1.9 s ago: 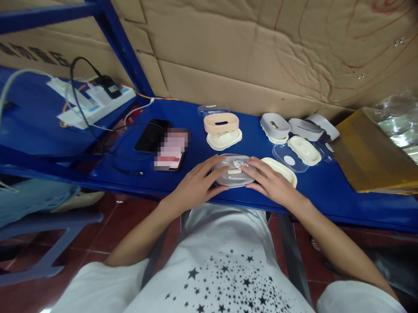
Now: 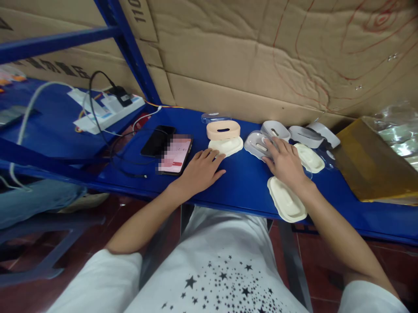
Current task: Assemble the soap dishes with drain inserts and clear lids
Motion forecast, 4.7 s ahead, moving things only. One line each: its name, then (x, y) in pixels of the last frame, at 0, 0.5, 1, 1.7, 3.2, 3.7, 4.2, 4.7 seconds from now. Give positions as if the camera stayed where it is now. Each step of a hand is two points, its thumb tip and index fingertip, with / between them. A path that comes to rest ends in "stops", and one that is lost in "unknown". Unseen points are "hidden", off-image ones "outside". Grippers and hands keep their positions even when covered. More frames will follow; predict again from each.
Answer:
peach slotted drain insert: (223, 130) (224, 135) (225, 170) (235, 186) (232, 185) (231, 183) stops
cream soap dish base: (226, 146) (226, 172) (225, 183) (236, 199) hidden hidden hidden hidden
clear lid with sticker: (288, 166) (288, 166) (288, 166) (293, 165) (234, 180) (232, 179) stops
left hand: (223, 169)/(224, 157) (216, 182)/(217, 169) (215, 184)/(220, 170) (226, 198)/(227, 189) (226, 201)/(229, 171) (223, 200)/(223, 175) (222, 199)/(225, 171) (221, 196)/(228, 170)
right hand: (264, 156)/(264, 140) (232, 142)/(229, 141) (234, 184)/(226, 181) (293, 175)/(292, 173) (243, 205)/(235, 184) (244, 200)/(232, 185) (244, 199)/(230, 193) (240, 197)/(228, 179)

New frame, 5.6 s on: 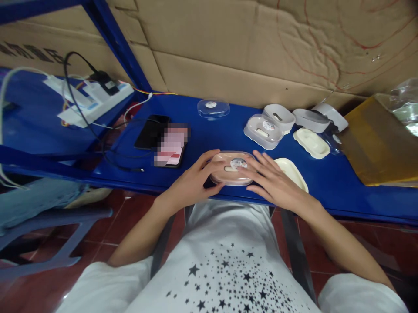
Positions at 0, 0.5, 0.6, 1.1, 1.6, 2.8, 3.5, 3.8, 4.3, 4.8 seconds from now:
peach slotted drain insert: (232, 170) (224, 130) stops
clear lid with sticker: (234, 165) (226, 124) stops
cream soap dish base: (291, 176) (274, 170) (272, 165) (268, 167) (250, 192) (249, 195) (241, 193) (237, 186) (227, 164) (224, 161)
grey slotted drain insert: (279, 117) (279, 117) (279, 117) (280, 119) (250, 176) (249, 180) (241, 179) (238, 173) (225, 152) (224, 150)
clear lid with sticker: (334, 141) (334, 141) (334, 141) (334, 141) (334, 141) (294, 170) (242, 174) (240, 168) (226, 147) (225, 145)
cream soap dish base: (312, 143) (312, 143) (312, 143) (312, 143) (312, 143) (312, 143) (312, 143) (312, 143) (288, 165) (258, 186)
left hand: (220, 182)/(227, 162) (249, 192)/(264, 176) (249, 196)/(258, 180) (255, 192)/(256, 178) (234, 189)/(243, 167) (235, 193)/(241, 163) (233, 191)/(237, 167) (231, 184)/(234, 161) (224, 175)/(239, 158) (239, 196)/(236, 186)
right hand: (249, 186)/(237, 169) (280, 189)/(265, 184) (278, 181)/(267, 175) (284, 130)/(280, 124) (274, 195)/(264, 189) (296, 190)/(301, 169) (259, 199)/(241, 188) (247, 196)/(237, 178) (296, 187)/(286, 180) (306, 139)/(309, 131)

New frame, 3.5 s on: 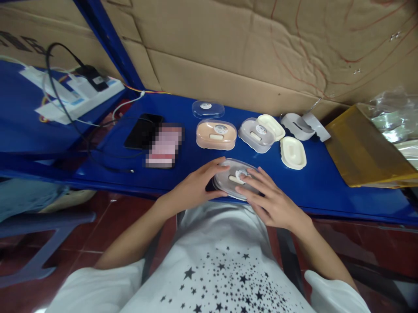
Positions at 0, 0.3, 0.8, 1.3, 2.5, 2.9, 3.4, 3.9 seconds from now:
cream soap dish base: (235, 195) (231, 188) (222, 165) (219, 163) stops
grey slotted drain insert: (236, 181) (233, 175) (220, 154) stops
clear lid with sticker: (237, 176) (234, 169) (221, 149) stops
cream soap dish base: (293, 153) (293, 153) (279, 168) (249, 187) (246, 197) (246, 196) (245, 198) (242, 195)
grey slotted drain insert: (298, 127) (298, 127) (298, 127) (300, 128) (245, 182) (245, 182) (244, 184) (242, 181)
clear lid with sticker: hidden hidden hidden hidden (297, 128) (302, 125) (258, 175) (244, 176)
left hand: (227, 193)/(231, 168) (226, 186)/(228, 163) (219, 177)/(234, 160) (233, 198)/(230, 188) (232, 195)/(238, 183) (231, 194)/(238, 181) (235, 197)/(244, 183) (231, 193)/(240, 178)
right hand: (253, 201)/(235, 190) (241, 198)/(231, 179) (288, 188)/(279, 182) (297, 143)/(299, 135) (290, 162)/(278, 150) (305, 123)/(300, 123) (275, 189)/(273, 197) (254, 197)/(260, 175)

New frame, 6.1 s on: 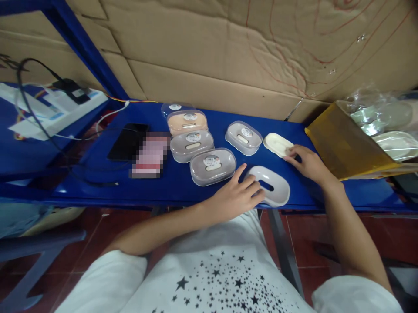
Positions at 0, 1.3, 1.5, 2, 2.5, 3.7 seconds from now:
grey slotted drain insert: (243, 139) (259, 134) (278, 130) (283, 127) stops
cream soap dish base: (242, 148) (258, 141) (276, 138) (281, 135) stops
clear lid with sticker: (244, 136) (261, 131) (279, 127) (284, 124) stops
grey slotted drain insert: (192, 146) (229, 137) (250, 133) stops
clear lid with sticker: (193, 141) (230, 133) (250, 129) stops
cream soap dish base: (214, 180) (251, 168) (268, 167) (310, 155) stops
grey slotted drain insert: (213, 168) (249, 159) (268, 157) (311, 147) stops
clear lid with sticker: (213, 163) (250, 154) (268, 153) (312, 143) stops
cream soap dish base: (279, 145) (251, 208) (246, 198) (232, 174) (233, 174) (226, 194)
grey slotted drain insert: (268, 186) (253, 193) (249, 185) (235, 162) (234, 162) (225, 182)
clear lid with sticker: (177, 109) (177, 109) (177, 109) (177, 107) (174, 98) (224, 178)
left hand: (254, 194)/(260, 192) (250, 169)/(243, 142) (264, 153)/(263, 134) (183, 113)/(179, 101) (181, 103)/(170, 91) (219, 198)/(224, 167)
right hand: (285, 159)/(289, 159) (262, 215)/(256, 202) (255, 205)/(248, 192) (244, 181)/(237, 159) (262, 168)/(260, 145) (240, 198)/(232, 182)

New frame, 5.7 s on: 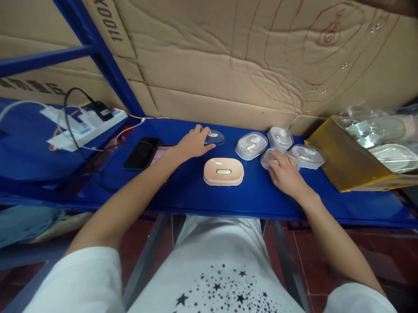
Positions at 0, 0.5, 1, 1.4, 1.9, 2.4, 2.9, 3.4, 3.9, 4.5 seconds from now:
grey slotted drain insert: (280, 140) (280, 140) (280, 140) (280, 140) (280, 140) (280, 140) (280, 140) (280, 140) (276, 136) (275, 133)
cream soap dish base: (278, 147) (278, 147) (278, 147) (278, 147) (278, 147) (278, 147) (277, 144) (275, 142) (274, 140) (271, 136)
clear lid with sticker: (280, 136) (280, 136) (280, 136) (280, 136) (280, 136) (280, 136) (280, 136) (280, 136) (277, 132) (276, 128)
peach slotted drain insert: (223, 171) (225, 173) (213, 140) stops
cream soap dish base: (223, 182) (223, 182) (223, 182) (225, 178) (206, 167) stops
cream soap dish base: (251, 156) hidden hidden hidden hidden (247, 171) (242, 161) (241, 163) (244, 168) (244, 168)
grey slotted drain insert: (251, 147) (251, 147) (251, 147) (251, 150) (248, 154) (246, 162) (250, 138) (256, 144) (249, 146) (250, 134)
grey slotted drain insert: (279, 162) (283, 169) stops
clear lid with sticker: (279, 157) (286, 165) stops
left hand: (213, 145)/(209, 134) (222, 185)/(225, 182) (214, 151)/(220, 146) (228, 190)/(229, 169) (242, 175)/(244, 170) (242, 168)/(242, 164) (248, 181)/(250, 169) (245, 176)/(248, 171) (249, 171)/(256, 160) (239, 132)/(244, 119)
right hand: (270, 169)/(260, 162) (250, 158)/(243, 145) (239, 169)/(230, 161) (250, 158)/(248, 146) (250, 158)/(243, 146) (246, 170)/(242, 163) (259, 143)/(257, 131) (268, 142)/(265, 141) (279, 135)/(282, 131) (278, 131)/(280, 127)

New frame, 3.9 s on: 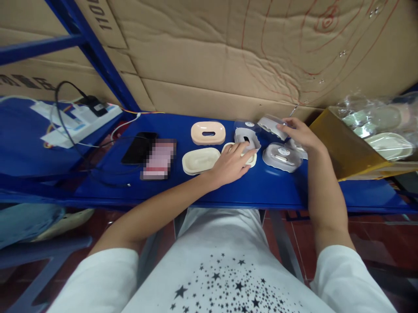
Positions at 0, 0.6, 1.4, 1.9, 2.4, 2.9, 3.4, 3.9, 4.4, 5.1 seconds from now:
grey slotted drain insert: (273, 128) (272, 124) (261, 127) (261, 136) (255, 136) (264, 129) (271, 123) (266, 127) (263, 130) (245, 118)
cream soap dish base: (272, 132) (269, 128) (259, 131) (261, 128) (259, 132) (261, 132) (267, 127) hidden hidden (265, 133)
clear lid with sticker: (274, 123) (273, 119) (263, 114) hidden hidden hidden hidden hidden hidden hidden
grey slotted drain insert: (247, 139) (248, 126) (247, 139) stops
left hand: (247, 163)/(254, 152) (237, 124)/(241, 111) (239, 127)/(246, 127) (246, 139)/(245, 139) (252, 139)/(248, 137) (252, 120)/(249, 123) (259, 125)/(267, 119) (258, 132)/(261, 128) (261, 134)/(262, 134) (244, 135)/(248, 126)
right hand: (276, 127)/(279, 123) (275, 122)/(277, 119) (273, 116)/(266, 115) (260, 133)/(264, 122) unknown

